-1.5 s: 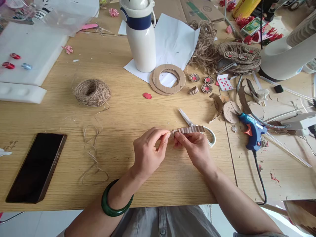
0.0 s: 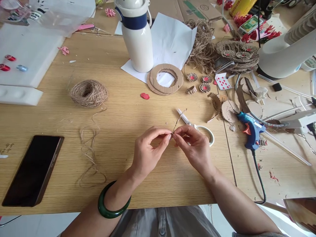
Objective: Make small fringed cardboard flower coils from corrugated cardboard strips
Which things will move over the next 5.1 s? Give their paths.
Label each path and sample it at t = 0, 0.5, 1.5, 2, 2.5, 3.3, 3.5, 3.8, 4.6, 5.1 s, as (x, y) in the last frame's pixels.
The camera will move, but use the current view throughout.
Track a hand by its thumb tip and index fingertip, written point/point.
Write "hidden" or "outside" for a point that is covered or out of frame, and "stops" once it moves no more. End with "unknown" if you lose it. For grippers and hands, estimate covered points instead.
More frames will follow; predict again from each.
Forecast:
corrugated cardboard strip: (175, 126) (173, 127) (162, 121) (157, 117) (155, 117) (154, 116) stops
left hand: (170, 136)/(173, 136) (172, 137)/(173, 137) (162, 128)/(160, 125) (155, 124)/(154, 122) (154, 123)/(154, 122) (153, 123)/(153, 121) stops
right hand: (172, 135)/(173, 135) (175, 135)/(177, 140) (175, 135)/(175, 140) (171, 148)/(161, 151) (166, 148)/(158, 150) (167, 151)/(157, 152) (167, 150)/(157, 152) (163, 151)/(152, 150) (167, 147)/(157, 148) (174, 142)/(161, 144)

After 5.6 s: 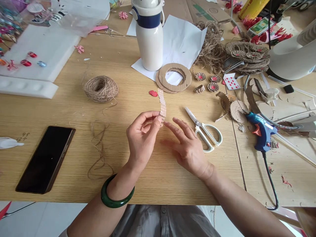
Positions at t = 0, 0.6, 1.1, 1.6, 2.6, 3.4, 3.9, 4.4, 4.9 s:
corrugated cardboard strip: (162, 110) (164, 111) (180, 125) (184, 124) (186, 123) (182, 126) (185, 125) (183, 126) (179, 128)
left hand: (162, 117)/(160, 116) (162, 117)/(161, 116) (179, 129)/(178, 128) (181, 130)/(181, 132) (178, 132)/(185, 126) (176, 132)/(180, 131) (177, 133)/(186, 128) (179, 132)/(178, 120) (180, 130)/(179, 119)
right hand: (175, 144)/(162, 144) (187, 140)/(180, 153) (187, 124)/(182, 129) (184, 127)/(183, 134) (184, 129)/(183, 133) (182, 131)/(182, 138) (184, 129)/(183, 135) (183, 129)/(183, 136) (185, 131)/(181, 129)

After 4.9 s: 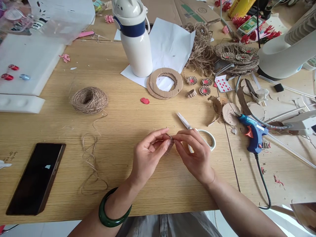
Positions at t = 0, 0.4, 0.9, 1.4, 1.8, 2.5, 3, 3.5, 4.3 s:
corrugated cardboard strip: (170, 138) (170, 136) (171, 137) (171, 137) (172, 136) (174, 135) (167, 132) (171, 136) (173, 138)
left hand: (171, 141)/(169, 129) (170, 144)/(171, 130) (171, 141)/(170, 131) (171, 144)/(171, 130) (169, 140)/(169, 128) (171, 140)/(171, 140) (166, 135)/(164, 135) (170, 138)/(171, 137) (174, 142)/(174, 141)
right hand: (177, 140)/(172, 139) (176, 140)/(172, 141) (177, 139)/(174, 140) (177, 139)/(173, 141) (178, 134)/(176, 140) (173, 139)/(175, 142) (191, 129)/(190, 132) (180, 141)/(175, 140) (178, 137)/(175, 142)

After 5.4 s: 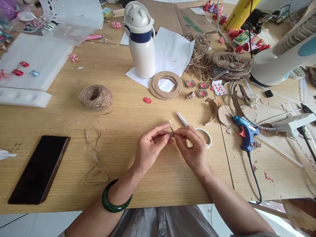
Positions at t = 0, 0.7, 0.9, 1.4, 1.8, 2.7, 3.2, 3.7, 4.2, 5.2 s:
left hand: (170, 135)/(170, 125) (170, 139)/(175, 126) (171, 139)/(176, 126) (171, 136)/(170, 126) (171, 138)/(174, 128) (170, 140)/(173, 127) (170, 135)/(170, 123) (168, 136)/(171, 127) (171, 139)/(176, 132) (168, 138)/(171, 138)

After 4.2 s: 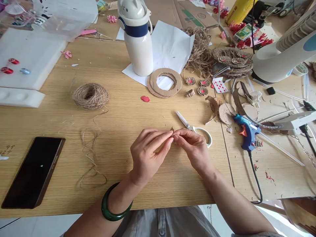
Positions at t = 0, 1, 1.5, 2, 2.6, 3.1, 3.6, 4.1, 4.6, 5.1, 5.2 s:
corrugated cardboard strip: (173, 132) (171, 134) (175, 134) (165, 135) (170, 135) (175, 135) (165, 126) (146, 116) (144, 116) (142, 116) (143, 119)
left hand: (170, 139)/(175, 133) (167, 138)/(170, 138) (163, 133)/(164, 136) (169, 133)/(167, 137) (163, 130)/(163, 128) (172, 138)/(173, 138) (162, 128)/(163, 129) (144, 120)/(146, 121) (141, 120)/(144, 122) (138, 122)/(140, 123) (139, 123)/(142, 125)
right hand: (173, 137)/(172, 137) (170, 139)/(170, 140) (178, 131)/(177, 134) (172, 139)/(171, 136) (175, 135)/(176, 134) (174, 137)/(174, 134) (184, 130)/(179, 129) (157, 155)/(158, 134) (171, 157)/(168, 141) (143, 160)/(148, 137) (163, 166)/(169, 144)

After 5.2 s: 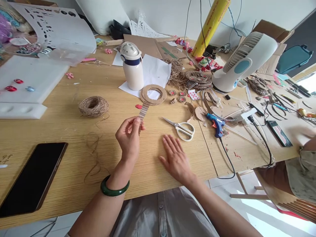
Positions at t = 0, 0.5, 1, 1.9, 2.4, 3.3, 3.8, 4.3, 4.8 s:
corrugated cardboard strip: (142, 115) (153, 120) (157, 122) (163, 127) (149, 121) stops
white-handled scissors: (178, 127) (178, 127) (180, 128) (173, 122) (176, 125) (171, 133) stops
left hand: (139, 118)/(140, 120) (151, 122)/(152, 124) (154, 122)/(156, 126) (162, 126)/(164, 132) (148, 120)/(150, 123) (147, 119)/(147, 124) (147, 119)/(147, 125) (148, 119)/(149, 126) (149, 120)/(151, 126)
right hand: (158, 156)/(161, 137) (207, 151)/(203, 141) (187, 134)/(182, 124) (164, 125)/(166, 122) (179, 122)/(169, 130) (172, 131)/(168, 140) (172, 131)/(168, 140) (170, 132)/(168, 140) (169, 131)/(167, 139)

